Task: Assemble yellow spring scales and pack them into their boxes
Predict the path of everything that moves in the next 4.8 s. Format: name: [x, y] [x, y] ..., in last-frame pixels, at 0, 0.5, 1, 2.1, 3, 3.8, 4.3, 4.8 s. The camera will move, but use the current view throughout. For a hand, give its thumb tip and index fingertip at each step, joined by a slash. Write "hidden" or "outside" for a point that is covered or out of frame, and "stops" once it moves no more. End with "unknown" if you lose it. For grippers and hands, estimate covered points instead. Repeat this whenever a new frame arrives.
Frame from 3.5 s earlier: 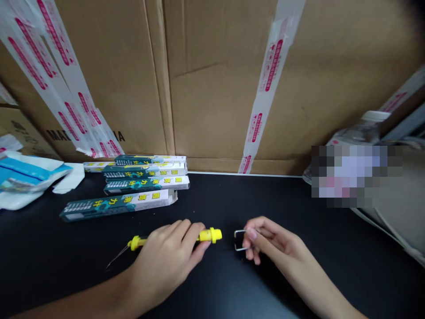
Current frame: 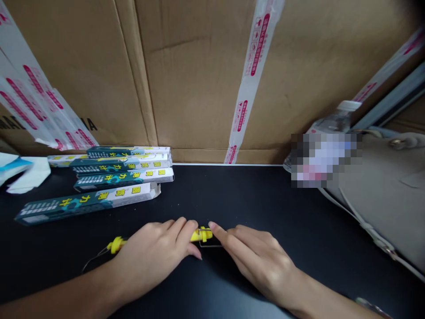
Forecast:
yellow spring scale: [163, 239] [161, 243] [162, 245] [163, 245] stops
U-shaped metal wire handle: [215, 238] [215, 241] [213, 246] [216, 245] [213, 258] [214, 259] stops
right hand: [226, 241]/[212, 227] [212, 239]/[205, 234] [207, 245]/[202, 237] [214, 238]/[209, 231] [210, 250]/[203, 242] [209, 253]/[202, 247] [209, 252]/[202, 245] [209, 252]/[201, 234]

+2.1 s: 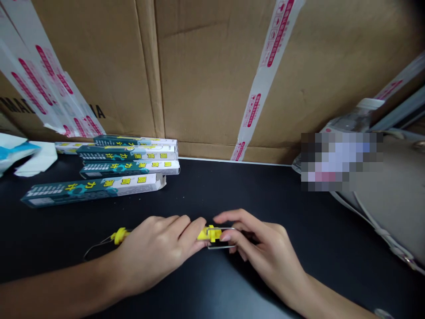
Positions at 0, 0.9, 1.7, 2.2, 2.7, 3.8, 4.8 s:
U-shaped metal wire handle: [223, 238] [220, 251] [221, 252] [220, 255] [221, 255] [223, 249] [229, 242]
left hand: [205, 238]/[203, 224] [204, 239]/[202, 226] [205, 240]/[200, 229] [202, 240]/[202, 226] [205, 242]/[200, 232] [206, 239]/[200, 233] [205, 240]/[203, 228]
right hand: [221, 231]/[215, 223] [216, 243]/[209, 234] [216, 245]/[208, 239] [216, 244]/[208, 238] [216, 244]/[208, 226] [228, 244]/[240, 282] [225, 225]/[227, 248]

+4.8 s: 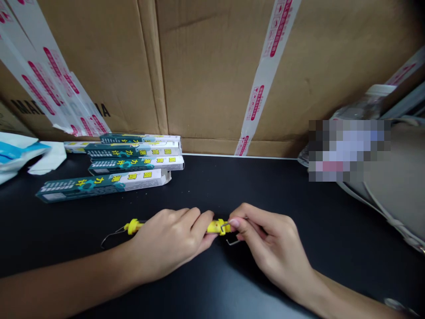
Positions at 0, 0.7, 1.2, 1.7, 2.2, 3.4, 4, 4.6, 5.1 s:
yellow spring scale: [181, 227] [176, 231] [175, 232] [175, 232] [175, 234] [181, 233] [178, 232] [180, 230] [176, 232]
left hand: [212, 231]/[209, 220] [212, 231]/[210, 217] [206, 229]/[203, 237] [214, 230]/[205, 234] [213, 231]/[205, 240] [205, 239]/[212, 237] [219, 236]/[206, 238] [222, 233]/[206, 235] [213, 233]/[207, 239]
right hand: [231, 215]/[234, 237] [229, 214]/[230, 233] [229, 215]/[229, 234] [226, 212]/[227, 232] [221, 206]/[225, 228] [238, 211]/[238, 232] [228, 218]/[223, 233] [227, 215]/[227, 229] [227, 214]/[227, 230]

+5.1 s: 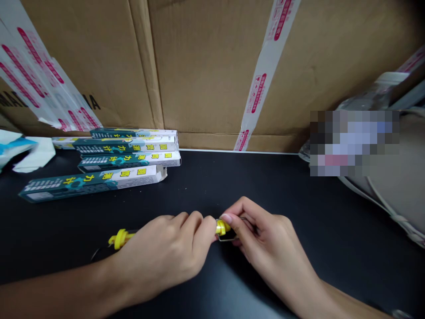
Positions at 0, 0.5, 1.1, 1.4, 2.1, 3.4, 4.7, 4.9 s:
U-shaped metal wire handle: [232, 229] [228, 229] [226, 230] [226, 229] [230, 221] [229, 220] [231, 221] [230, 223]
left hand: [210, 233]/[203, 240] [195, 235]/[200, 237] [185, 233]/[200, 236] [195, 238]/[204, 231] [210, 226]/[209, 224] [208, 238]/[202, 234] [216, 230]/[210, 219] [216, 228]/[211, 217]
right hand: [226, 213]/[225, 230] [233, 219]/[233, 233] [240, 230]/[227, 239] [240, 228]/[224, 231] [224, 211]/[216, 211] [223, 211]/[218, 212] [239, 214]/[221, 213] [237, 219]/[224, 214]

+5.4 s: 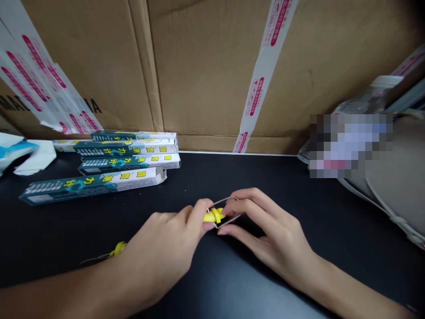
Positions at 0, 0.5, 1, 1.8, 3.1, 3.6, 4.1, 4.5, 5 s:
yellow spring scale: [170, 232] [181, 228] [174, 224] [176, 224] [174, 227] [175, 227] [175, 231] stops
U-shaped metal wire handle: [225, 212] [225, 209] [226, 219] [229, 221] [229, 224] [230, 225] [232, 224] [233, 227] [234, 229]
left hand: [204, 220]/[208, 212] [208, 226]/[209, 227] [196, 224]/[196, 229] [200, 227]/[198, 229] [196, 229]/[199, 232] [198, 231]/[198, 232] [192, 235]/[199, 235] [195, 233]/[200, 238] [195, 233]/[198, 240]
right hand: [225, 227]/[223, 218] [230, 218]/[226, 221] [222, 223]/[225, 220] [223, 229]/[217, 206] [224, 227]/[217, 222] [222, 232]/[233, 230] [216, 235]/[234, 241] [229, 227]/[242, 246] [225, 227]/[243, 245]

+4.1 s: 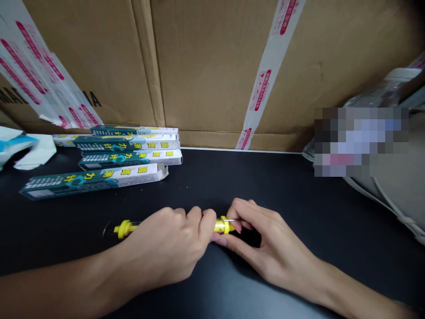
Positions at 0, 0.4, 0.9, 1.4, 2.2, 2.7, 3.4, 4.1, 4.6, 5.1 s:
yellow spring scale: [176, 228] [176, 226] [177, 227] [177, 228] [176, 227] [174, 226] [179, 220] [179, 213] [185, 215] [185, 216]
U-shaped metal wire handle: [234, 222] [236, 224] [236, 226] [237, 227] [232, 217] [231, 215] [221, 211] [215, 205] [209, 203] [209, 209]
left hand: [193, 232]/[201, 232] [196, 230]/[201, 235] [196, 230]/[200, 237] [196, 232]/[199, 236] [212, 227]/[203, 226] [215, 229]/[204, 215] [216, 226]/[209, 205] [208, 219]/[208, 201] [201, 216]/[209, 192] [193, 214]/[211, 196]
right hand: [218, 233]/[236, 238] [231, 225]/[245, 244] [227, 225]/[246, 243] [226, 226]/[244, 243] [236, 231]/[233, 233] [234, 223]/[247, 221] [233, 224]/[225, 215] [228, 217]/[223, 222] [230, 222]/[225, 205] [221, 233]/[218, 206]

